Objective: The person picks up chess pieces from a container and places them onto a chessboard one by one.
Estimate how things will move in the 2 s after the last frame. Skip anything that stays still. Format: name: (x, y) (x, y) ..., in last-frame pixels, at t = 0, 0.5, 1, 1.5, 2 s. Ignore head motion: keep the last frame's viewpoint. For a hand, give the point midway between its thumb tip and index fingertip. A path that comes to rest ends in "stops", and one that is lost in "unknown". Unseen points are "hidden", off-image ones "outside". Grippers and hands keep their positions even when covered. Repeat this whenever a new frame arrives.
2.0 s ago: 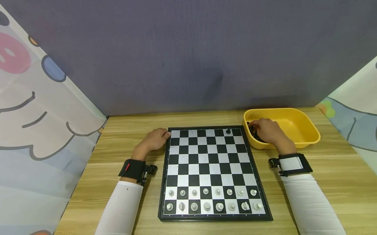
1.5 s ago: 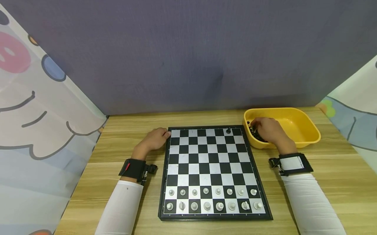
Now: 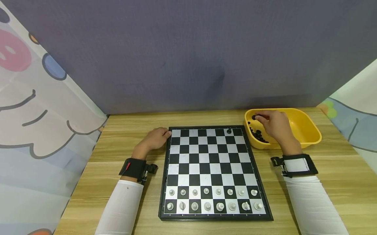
black chess king: (254, 117) (253, 112) (247, 110) (238, 113) (223, 123)
right hand: (259, 115) (260, 108) (255, 108) (247, 111) (228, 119)

